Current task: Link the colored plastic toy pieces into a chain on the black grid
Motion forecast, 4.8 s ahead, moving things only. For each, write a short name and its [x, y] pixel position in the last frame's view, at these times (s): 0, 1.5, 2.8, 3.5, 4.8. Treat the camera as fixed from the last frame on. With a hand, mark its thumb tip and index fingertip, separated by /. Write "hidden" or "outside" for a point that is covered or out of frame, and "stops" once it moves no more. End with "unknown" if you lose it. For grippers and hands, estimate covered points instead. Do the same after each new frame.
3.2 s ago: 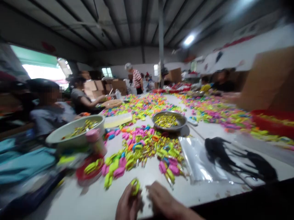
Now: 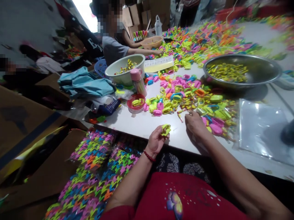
yellow plastic toy shell: [166, 130] [179, 136] hidden hidden hidden
pink plastic toy shell: [158, 112] [158, 112] [159, 112] [171, 138] [200, 122]
small yellow peg: hidden hidden hidden [180, 136] [203, 131]
left hand: [162, 127]/[168, 126] [184, 141]/[182, 139] [159, 114]/[158, 112] [174, 137]/[174, 137] [169, 119]/[168, 115]
right hand: [188, 120]/[184, 120] [188, 139]/[185, 135] [180, 117]/[179, 118] [181, 135]/[176, 135] [199, 112]/[199, 106]

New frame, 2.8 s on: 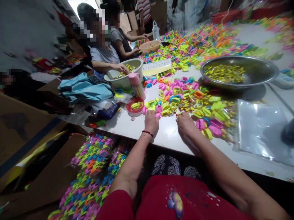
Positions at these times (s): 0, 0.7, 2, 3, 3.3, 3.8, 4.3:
pink plastic toy shell: [158, 115] [170, 141] [199, 124] hidden hidden hidden hidden
yellow plastic toy shell: hidden hidden hidden [167, 120] [168, 123] [170, 137] [171, 138]
small yellow peg: hidden [179, 139] [202, 134] hidden hidden hidden hidden
small yellow peg: hidden hidden hidden hidden [183, 118] [179, 134] [180, 136]
left hand: [158, 117]/[157, 115] [173, 140]/[172, 140] [167, 122]/[166, 118] [168, 112]/[168, 118] [167, 124]/[169, 121] [167, 131]/[172, 135] [169, 132]/[172, 136]
right hand: [178, 119]/[178, 120] [179, 138]/[175, 138] [197, 115]/[197, 108] [174, 123]/[174, 123] [181, 120]/[181, 117] [179, 135]/[174, 134] [182, 137]/[176, 134]

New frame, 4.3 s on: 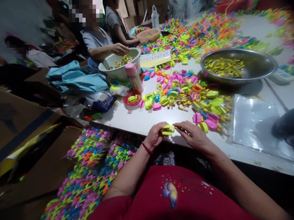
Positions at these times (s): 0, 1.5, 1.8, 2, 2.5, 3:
pink plastic toy shell: [157, 106] hidden hidden [164, 120] [170, 125] [172, 124]
small yellow peg: hidden hidden [177, 110] [175, 122] [179, 126] [181, 126]
left hand: [166, 125]/[169, 129] [162, 110]/[161, 111] [161, 113]/[161, 117] [168, 123]/[169, 118] [176, 130]/[175, 128] [174, 129]/[174, 127]
right hand: [178, 130]/[172, 127] [183, 111]/[180, 110] [177, 112]/[175, 111] [174, 124]/[171, 122] [179, 127]/[175, 126] [178, 127]/[175, 125]

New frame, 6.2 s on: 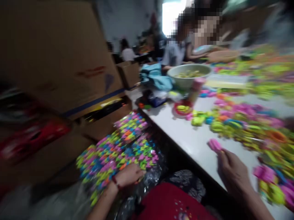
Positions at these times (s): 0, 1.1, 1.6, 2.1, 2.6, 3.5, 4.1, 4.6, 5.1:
pink plastic toy shell: [215, 145] hidden hidden [250, 148] stops
yellow plastic toy shell: hidden hidden hidden [213, 149] [232, 160] [231, 162] [229, 162] hidden hidden
small yellow peg: hidden hidden hidden [229, 155] [244, 166] [247, 172] [241, 174] hidden hidden

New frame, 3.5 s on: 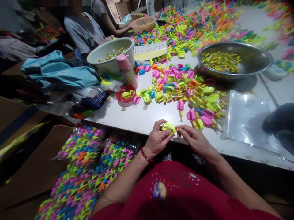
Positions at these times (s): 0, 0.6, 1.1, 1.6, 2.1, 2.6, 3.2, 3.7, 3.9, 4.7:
yellow plastic toy shell: hidden hidden hidden [145, 105] [145, 122] [158, 131] [161, 130] [161, 128] [173, 112] [171, 106]
yellow plastic toy shell: hidden hidden hidden hidden [157, 101] [157, 101] [157, 101] [157, 101] [157, 101] [153, 115]
small yellow peg: hidden hidden hidden hidden [165, 105] [168, 128] [170, 128] [170, 129] [181, 114] hidden
left hand: [172, 136]/[173, 133] [170, 135]/[172, 131] [147, 100]/[145, 101] [147, 108]/[145, 111] [145, 116]/[150, 116] [159, 123]/[162, 127] [162, 123]/[163, 128] [158, 117]/[162, 123] [156, 109]/[158, 109] [153, 109]/[157, 111]
right hand: [179, 131]/[174, 131] [174, 132]/[177, 137] [173, 113]/[171, 110] [166, 101]/[165, 99] [164, 108]/[164, 107] [169, 128]/[165, 127] [168, 131]/[166, 128] [169, 128]/[169, 129] [178, 115]/[178, 110] [170, 106]/[167, 100]

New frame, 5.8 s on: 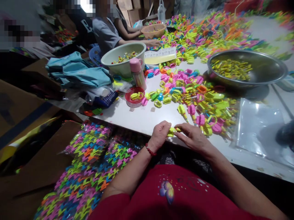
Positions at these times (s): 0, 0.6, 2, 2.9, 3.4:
yellow plastic toy shell: [172, 131] [180, 114] [182, 112] stops
yellow plastic toy shell: [158, 104] [158, 104] [165, 125] [171, 126] [171, 125]
right hand: [176, 133]/[175, 130] [186, 114]/[186, 110] [178, 125]/[175, 124] [180, 130]/[176, 127] [179, 130]/[176, 127]

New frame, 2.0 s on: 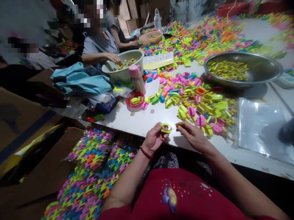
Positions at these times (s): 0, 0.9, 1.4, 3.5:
left hand: [163, 125]/[163, 130] [176, 135]/[178, 133] [173, 137]/[179, 132] [161, 125]/[163, 128]
right hand: [178, 128]/[175, 127] [180, 132]/[177, 130] [179, 132]/[177, 130] [172, 125]/[171, 122]

